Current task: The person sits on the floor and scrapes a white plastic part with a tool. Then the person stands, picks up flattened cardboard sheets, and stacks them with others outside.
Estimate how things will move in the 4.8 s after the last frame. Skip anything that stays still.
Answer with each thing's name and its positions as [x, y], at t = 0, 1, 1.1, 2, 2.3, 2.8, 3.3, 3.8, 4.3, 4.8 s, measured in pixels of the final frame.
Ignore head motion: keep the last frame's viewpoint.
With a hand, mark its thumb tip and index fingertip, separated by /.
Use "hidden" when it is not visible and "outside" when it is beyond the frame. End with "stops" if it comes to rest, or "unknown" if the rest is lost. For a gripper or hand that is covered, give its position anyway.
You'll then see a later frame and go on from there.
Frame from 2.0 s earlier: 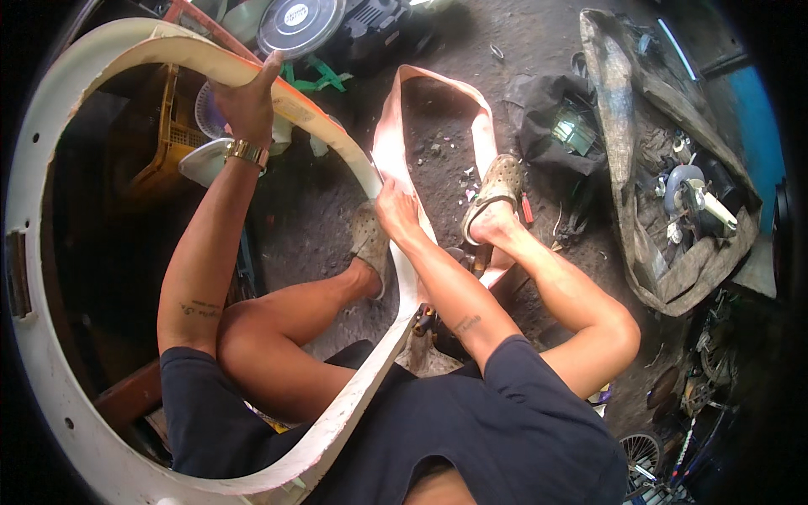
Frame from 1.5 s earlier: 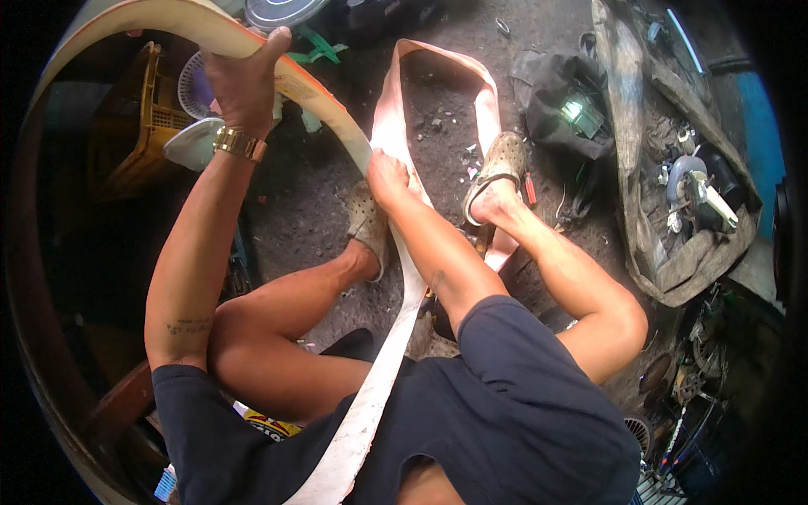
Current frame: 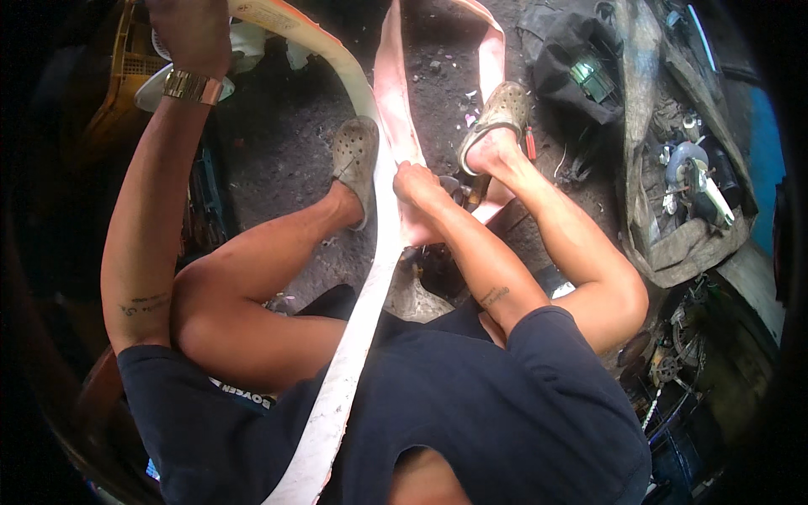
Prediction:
white plastic ring frame: [372, 189] [106, 385] [119, 402] [131, 381] [125, 395] hidden [445, 425] [360, 315] [380, 171] [343, 198]
orange-pink flexible strip: [396, 114] [396, 114] [396, 114] [396, 114] [396, 114] [435, 86] [466, 57] [416, 5] stops
knife with dark handle: hidden [328, 54] [248, 15] [297, 52] [410, 52] [476, 107] [541, 73] [448, 246] [416, 203] [391, 235]
right hand: [405, 175]/[410, 172] [344, 110]/[348, 91] [257, 81]/[274, 54] [316, 66]/[318, 50] [404, 77]/[414, 69] [458, 128]/[466, 124] [530, 83]/[524, 82] [414, 182]/[413, 101] [364, 219]/[371, 150] [352, 271]/[376, 210]

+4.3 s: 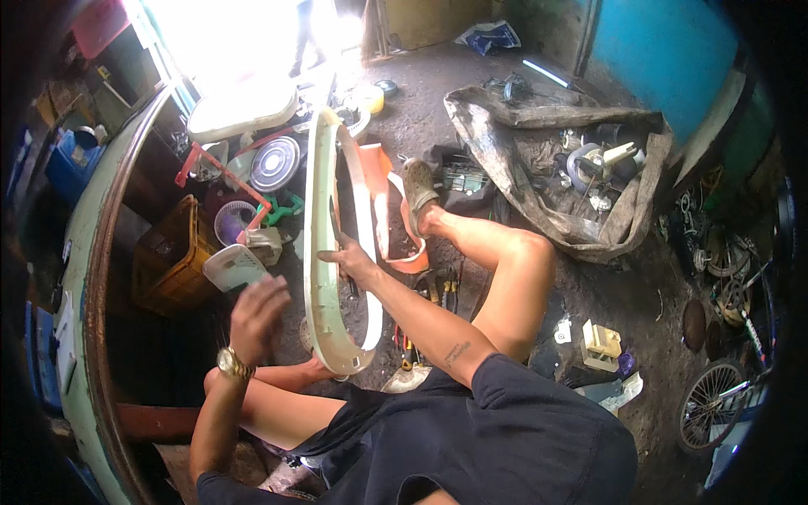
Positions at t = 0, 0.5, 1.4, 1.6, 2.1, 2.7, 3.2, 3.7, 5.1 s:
white plastic ring frame: [323, 240] [318, 270] [292, 277] [294, 265] [297, 235] [295, 234] [296, 233] [302, 223] [294, 233]
knife with dark handle: [343, 252] [346, 284] [338, 221] [322, 208] [316, 193] [331, 179] [311, 185] [327, 200] [326, 196]
left hand: [276, 309]/[282, 293] [289, 184]/[283, 194] [276, 211]/[279, 212] [275, 176]/[277, 177] [284, 169]/[280, 163] [280, 172]/[275, 165] [285, 170]/[280, 162] [295, 165]/[291, 157] [280, 169]/[278, 162]
right hand: [321, 257]/[321, 238] [326, 296]/[340, 283] [341, 225]/[347, 227] [326, 216]/[332, 213] [318, 205]/[320, 200] [332, 185]/[335, 187] [318, 199]/[320, 192] [332, 207]/[335, 206] [323, 198]/[330, 208]

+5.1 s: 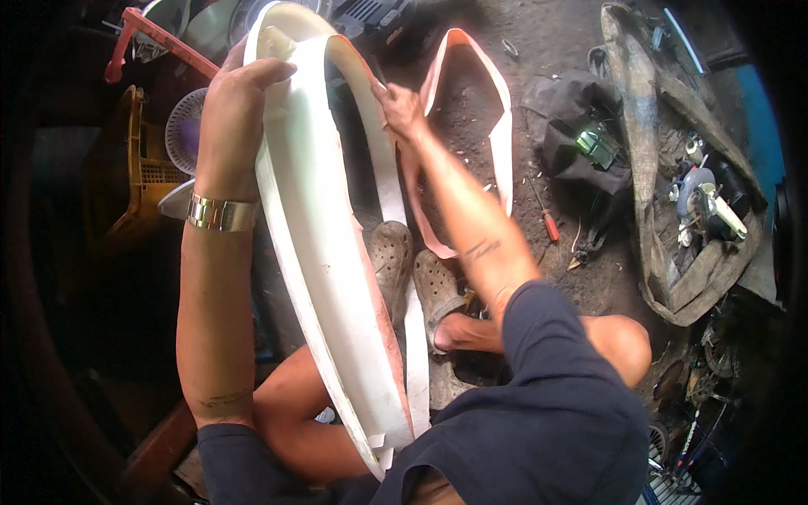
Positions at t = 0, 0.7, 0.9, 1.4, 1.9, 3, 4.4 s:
white plastic ring frame: [323, 246] [303, 250] [296, 254] [290, 268] [241, 273] [340, 241] [327, 236]
orange-pink flexible strip: [425, 114] [394, 121] [385, 144] [378, 165] [404, 150] [454, 123] [454, 123]
knife with dark handle: [381, 82] [396, 109] [400, 117] [392, 136] [344, 137] [396, 114] [360, 66]
left hand: [291, 64]/[287, 34] [263, 76]/[254, 46] [255, 79]/[251, 52] [236, 92]/[230, 59] [202, 124]/[204, 94] [316, 48]/[296, 17] [301, 57]/[288, 25]
right hand: [376, 87]/[384, 102] [368, 81]/[377, 91] [383, 109]/[379, 126] [386, 137]/[388, 146] [333, 144]/[340, 150] [392, 120]/[390, 126] [367, 93]/[372, 81]

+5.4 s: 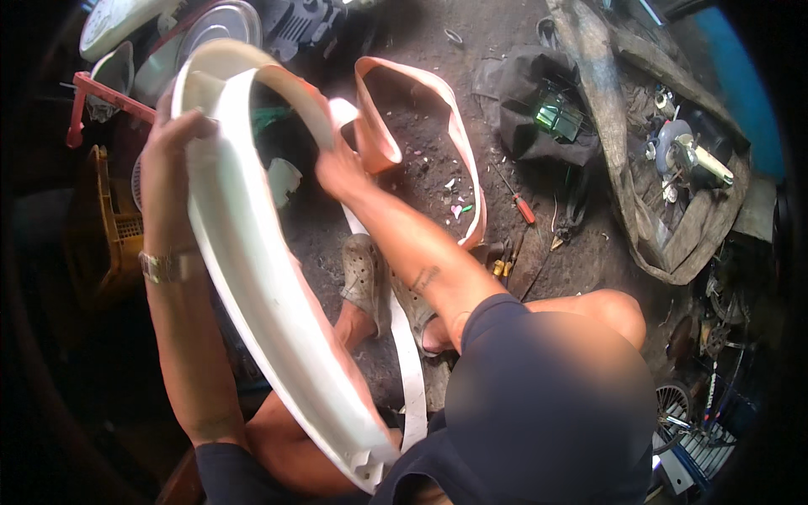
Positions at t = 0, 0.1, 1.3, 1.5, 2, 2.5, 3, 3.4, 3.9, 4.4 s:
white plastic ring frame: [265, 271] [268, 266] [279, 273] [279, 271] [278, 261] [264, 282] [261, 275] [272, 266] [269, 259] [296, 268]
orange-pink flexible strip: [379, 139] [379, 139] [379, 139] [379, 139] [379, 139] [364, 145] [341, 146] [373, 127] [384, 128] [376, 135]
knife with dark handle: [336, 139] [328, 155] [318, 66] [324, 87] [325, 84] [318, 54] [307, 71] [328, 74] [345, 93] [329, 115]
left hand: [209, 109]/[212, 70] [209, 109]/[212, 69] [218, 108]/[212, 63] [227, 103]/[223, 56] [228, 99]/[226, 55] [199, 125]/[197, 78] [198, 120]/[198, 82] [214, 119]/[215, 76] [212, 123]/[213, 71] [240, 102]/[223, 52]
right hand: [325, 134]/[323, 101] [333, 155]/[332, 114] [322, 88]/[331, 93] [324, 108]/[331, 99] [331, 109]/[335, 99] [302, 71]/[314, 71] [301, 79]/[305, 90] [329, 87]/[337, 90] [348, 104]/[354, 110] [337, 126]/[338, 133]

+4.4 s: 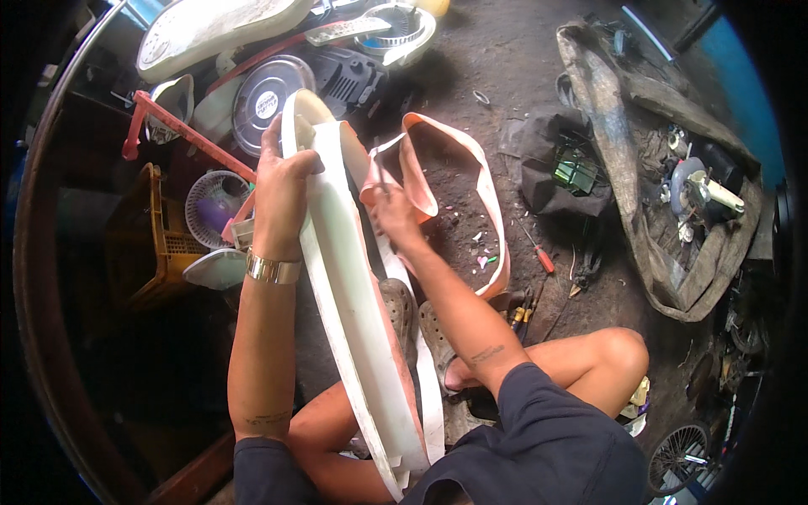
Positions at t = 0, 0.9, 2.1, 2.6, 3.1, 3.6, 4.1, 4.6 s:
white plastic ring frame: [347, 297] [339, 296] [326, 303] [360, 285] [344, 296] [287, 318] [288, 373] [270, 407]
orange-pink flexible strip: [419, 189] [419, 189] [419, 189] [419, 189] [419, 189] [422, 196] [419, 219] [410, 241]
knife with dark handle: [380, 177] [366, 149] [433, 166] [394, 257] [374, 284] [355, 309] stops
left hand: [317, 161]/[300, 114] [323, 161]/[312, 112] [285, 167]/[272, 125] [298, 162]/[277, 126] [276, 170]/[268, 138] [237, 199]/[218, 149] [255, 151]/[252, 134] [241, 187]/[240, 157]
right hand: [382, 185]/[382, 191] [371, 174]/[375, 165] [438, 180]/[443, 172] [399, 269]/[403, 258] [374, 158]/[372, 138] [363, 179]/[367, 177] [362, 180]/[363, 184] [392, 211]/[391, 216]

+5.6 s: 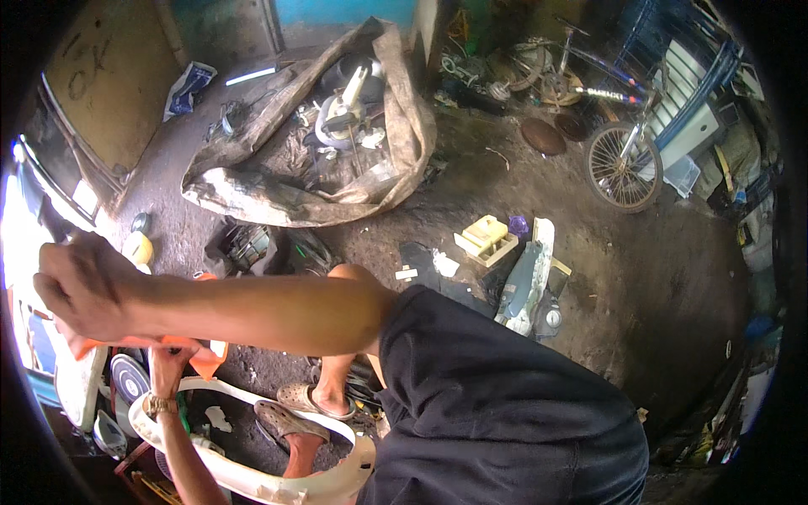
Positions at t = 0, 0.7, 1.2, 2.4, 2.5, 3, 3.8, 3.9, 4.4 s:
white plastic ring frame: [252, 477] [252, 477] [252, 477] [252, 477] [252, 477] [252, 477] [252, 477] [252, 477] [235, 428]
orange-pink flexible strip: [170, 347] [121, 364] [73, 404] outside outside [565, 472] hidden hidden hidden
left hand: [194, 352]/[175, 326] [187, 294]/[136, 325] [76, 410]/[77, 401] outside outside [575, 492]/[576, 492] outside outside [199, 426]/[203, 423]
right hand: [50, 287]/[64, 280] [31, 174]/[33, 170] [219, 227]/[201, 210] outside outside outside [242, 368]/[240, 370] [269, 372]/[267, 375] [333, 366]/[329, 368]

